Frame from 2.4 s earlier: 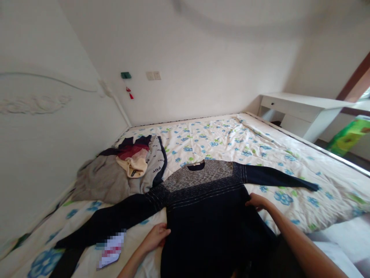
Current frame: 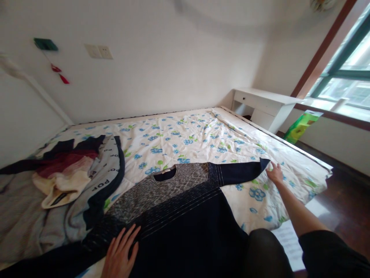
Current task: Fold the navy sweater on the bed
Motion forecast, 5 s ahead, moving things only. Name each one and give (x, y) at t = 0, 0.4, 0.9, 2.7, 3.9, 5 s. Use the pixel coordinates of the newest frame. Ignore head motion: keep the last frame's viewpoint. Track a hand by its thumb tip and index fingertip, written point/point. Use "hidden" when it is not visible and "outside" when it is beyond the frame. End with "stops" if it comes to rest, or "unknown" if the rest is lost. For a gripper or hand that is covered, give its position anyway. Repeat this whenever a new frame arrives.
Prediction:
navy sweater with gray yoke: (182, 221) (178, 225) (178, 225) (179, 230) stops
left hand: (135, 243)/(139, 227) (135, 241)/(140, 225) outside/(123, 256) (80, 263)/(78, 262) (128, 236)/(137, 231) (133, 250)/(133, 253)
right hand: (266, 169)/(270, 162) (245, 181)/(246, 180) (267, 183)/(268, 181) (226, 162)/(228, 151) (211, 199)/(208, 193) (218, 196)/(216, 195)

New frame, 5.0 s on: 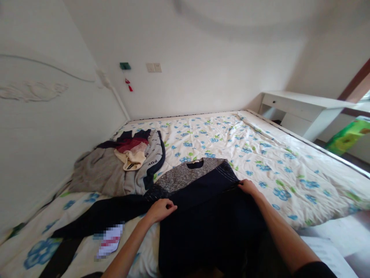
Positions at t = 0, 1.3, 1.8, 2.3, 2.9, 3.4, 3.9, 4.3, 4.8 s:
left hand: (175, 206)/(174, 209) (116, 217)/(113, 215) (88, 224)/(83, 228) (122, 164)/(122, 154) (168, 206)/(168, 195) (166, 200)/(164, 197) (159, 210)/(159, 208) (163, 207)/(160, 210) unknown
right hand: (240, 186)/(238, 186) (238, 190)/(236, 186) (236, 199)/(232, 194) (234, 196)/(229, 192) (232, 193)/(228, 188) (226, 174)/(226, 169) (231, 178)/(230, 177) (231, 181)/(231, 181) (225, 172)/(227, 169)

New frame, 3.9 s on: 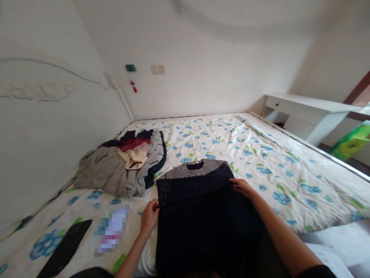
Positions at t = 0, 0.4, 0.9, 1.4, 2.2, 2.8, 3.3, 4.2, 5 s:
navy sweater with gray yoke: (200, 207) (200, 207) (201, 207) (197, 196) stops
right hand: (230, 180)/(229, 179) (230, 183)/(230, 183) (224, 174)/(226, 171) (224, 162)/(228, 157) (233, 199)/(235, 197) (227, 183)/(225, 183) (229, 183)/(226, 181) (227, 179)/(224, 178) unknown

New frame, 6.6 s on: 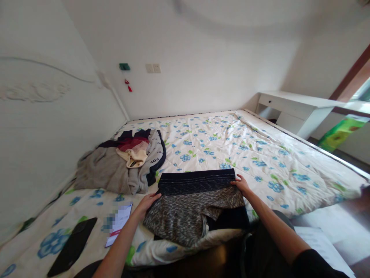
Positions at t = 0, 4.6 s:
left hand: (164, 194)/(162, 195) (162, 201)/(156, 203)
right hand: (229, 182)/(234, 174) (230, 190)/(233, 187)

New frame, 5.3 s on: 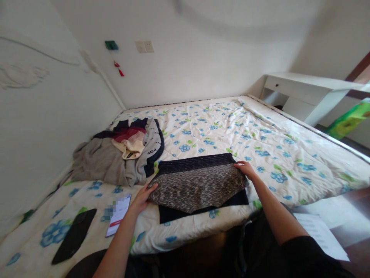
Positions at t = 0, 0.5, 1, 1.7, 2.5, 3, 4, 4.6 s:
left hand: (160, 185)/(157, 183) (165, 215)/(162, 207) unknown
right hand: (233, 165)/(236, 164) (247, 198)/(248, 193) (250, 189)/(248, 185) (223, 177)/(223, 168) (173, 172)/(174, 165) (201, 166)/(202, 160) (224, 167)/(226, 160) (229, 171)/(234, 163)

